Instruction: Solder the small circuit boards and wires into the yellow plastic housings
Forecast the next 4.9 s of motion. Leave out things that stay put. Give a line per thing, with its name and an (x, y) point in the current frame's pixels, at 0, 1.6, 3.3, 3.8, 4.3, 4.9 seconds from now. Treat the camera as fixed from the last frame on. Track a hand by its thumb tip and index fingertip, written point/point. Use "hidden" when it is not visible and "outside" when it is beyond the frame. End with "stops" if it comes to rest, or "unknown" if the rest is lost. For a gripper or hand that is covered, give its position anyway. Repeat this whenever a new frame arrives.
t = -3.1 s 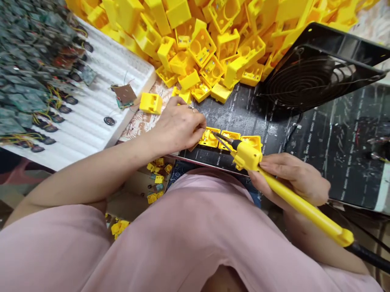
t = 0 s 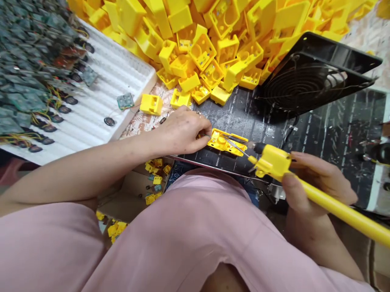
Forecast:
yellow soldering iron: (296, 180) (281, 180) hidden (282, 169) (288, 174) (306, 174)
small circuit board with wires: (125, 101) (125, 101) (125, 101) (125, 101) (125, 101) (101, 76)
left hand: (203, 134)/(203, 138) (210, 128)/(207, 132) (138, 70)/(138, 80) (161, 181)/(164, 189) (168, 164)/(171, 170) (191, 122)/(186, 97)
right hand: (274, 169)/(288, 149) (258, 170)/(268, 178) unknown

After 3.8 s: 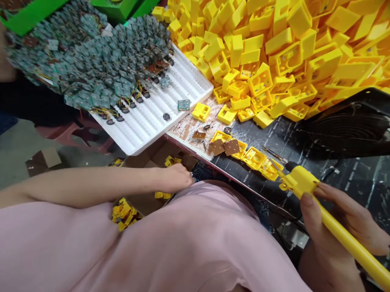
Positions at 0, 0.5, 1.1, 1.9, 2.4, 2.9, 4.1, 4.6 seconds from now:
yellow soldering iron: (317, 207) (325, 214) (353, 218) (337, 241) (332, 238) (352, 248) (327, 227) (353, 231)
yellow plastic housing: (221, 140) (221, 140) (221, 140) (221, 140) (221, 140) (221, 140) (221, 140) (203, 142)
small circuit board with wires: (183, 105) (183, 105) (182, 84) hidden hidden hidden hidden hidden
left hand: (183, 179)/(183, 187) (198, 165)/(197, 171) (231, 135)/(232, 112) (255, 158)/(247, 159) (258, 159)/(248, 158) (259, 158)/(248, 159) (259, 153)/(252, 156) (259, 153)/(253, 155)
right hand: (296, 189)/(306, 189) (297, 191)/(312, 192) (328, 197)/(372, 194) (311, 222)/(322, 229) (297, 221)/(319, 233) (330, 229)/(327, 230) (296, 209)/(318, 225) (318, 208)/(346, 206)

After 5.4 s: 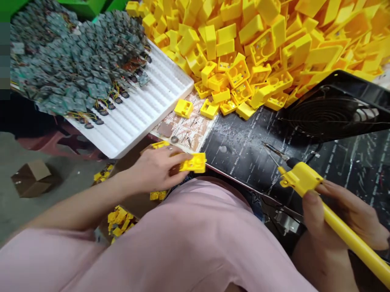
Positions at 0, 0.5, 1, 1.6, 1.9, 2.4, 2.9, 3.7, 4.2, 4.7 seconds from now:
yellow soldering iron: (318, 203) (318, 185) (319, 173) (270, 154) (276, 156) (271, 162) (251, 155) (268, 157) (287, 169) (364, 183)
yellow plastic housing: (209, 109) (210, 107) (240, 155) (241, 161) (245, 158) (244, 161) (248, 160) stops
yellow plastic housing: (183, 108) hidden hidden (226, 126) (222, 140) (222, 154) (231, 155) stops
yellow plastic housing: (227, 107) (227, 107) (227, 107) (227, 107) (227, 107) (227, 107) (218, 124) (216, 148) stops
small circuit board with wires: hidden hidden hidden hidden hidden hidden hidden hidden (143, 54) (192, 139)
left hand: (185, 168)/(190, 158) (212, 116)/(207, 101) (257, 144)/(243, 151) (219, 134)/(232, 127) (216, 135)/(225, 131) (218, 161)/(226, 147) (214, 128)/(211, 131) (205, 130)/(205, 114) (136, 43)/(150, 59) (177, 123)/(186, 124)
right hand: (297, 186)/(329, 182) (300, 186)/(326, 165) (278, 169)/(280, 159) (242, 159)/(245, 153) (239, 168)/(251, 153) (244, 172)/(248, 158) (229, 161)/(228, 151) (241, 165)/(246, 153) (273, 181)/(319, 141) outside/(363, 159)

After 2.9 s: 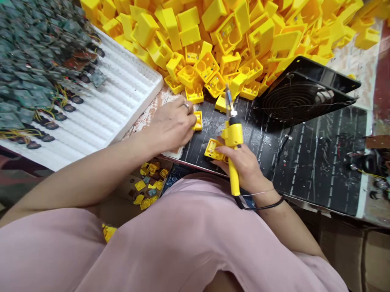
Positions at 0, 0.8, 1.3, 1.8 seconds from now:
yellow soldering iron: (233, 148) (249, 148) (266, 159) (327, 158)
yellow plastic housing: (196, 121) (199, 146) stops
small circuit board with wires: hidden hidden (84, 46) (172, 140)
left hand: (194, 125)/(191, 129) (184, 129)/(181, 112) (67, 31)/(97, 53) (151, 126)/(163, 125)
right hand: (214, 157)/(211, 148) (225, 159)/(229, 147) (255, 173)/(290, 128) (379, 172)/(325, 137)

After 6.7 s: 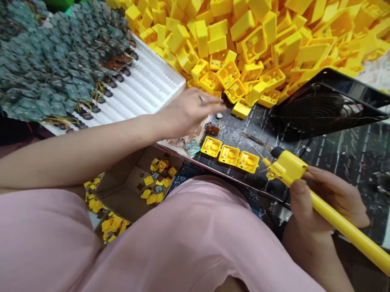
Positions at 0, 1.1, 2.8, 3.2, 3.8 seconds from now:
yellow soldering iron: (303, 188) hidden (299, 192) (302, 188) (309, 179)
small circuit board with wires: (211, 130) (211, 130) (211, 130) (216, 137) hidden
left hand: (206, 113)/(218, 116) (216, 136)/(214, 143) (221, 126)/(212, 127) (204, 139)/(204, 136) (214, 144)/(215, 147)

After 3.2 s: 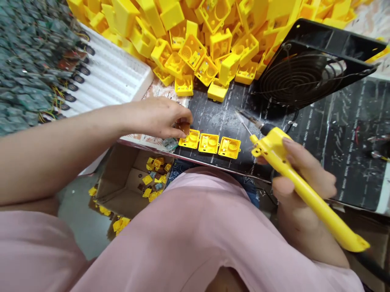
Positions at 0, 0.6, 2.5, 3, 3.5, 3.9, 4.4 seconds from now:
yellow soldering iron: (278, 169) (280, 159) hidden (257, 141) (242, 139) (246, 139) (239, 139)
yellow plastic housing: (229, 148) (229, 148) (229, 148) (230, 148) (219, 145) (222, 144) (219, 145)
yellow plastic housing: (208, 144) (208, 144) (208, 144) (208, 144) (150, 171) hidden hidden
yellow plastic housing: (190, 140) (193, 140) hidden (192, 137) (133, 172) hidden hidden
yellow plastic housing: (184, 85) (184, 85) (184, 85) (184, 85) (184, 85) (189, 127) hidden
small circuit board with wires: (170, 144) hidden hidden (187, 139) hidden hidden hidden
left hand: (182, 131)/(184, 128) (191, 135)/(194, 138) (201, 137)/(195, 143) (200, 141)/(206, 119) (153, 158)/(162, 151) (180, 121)/(184, 120) unknown

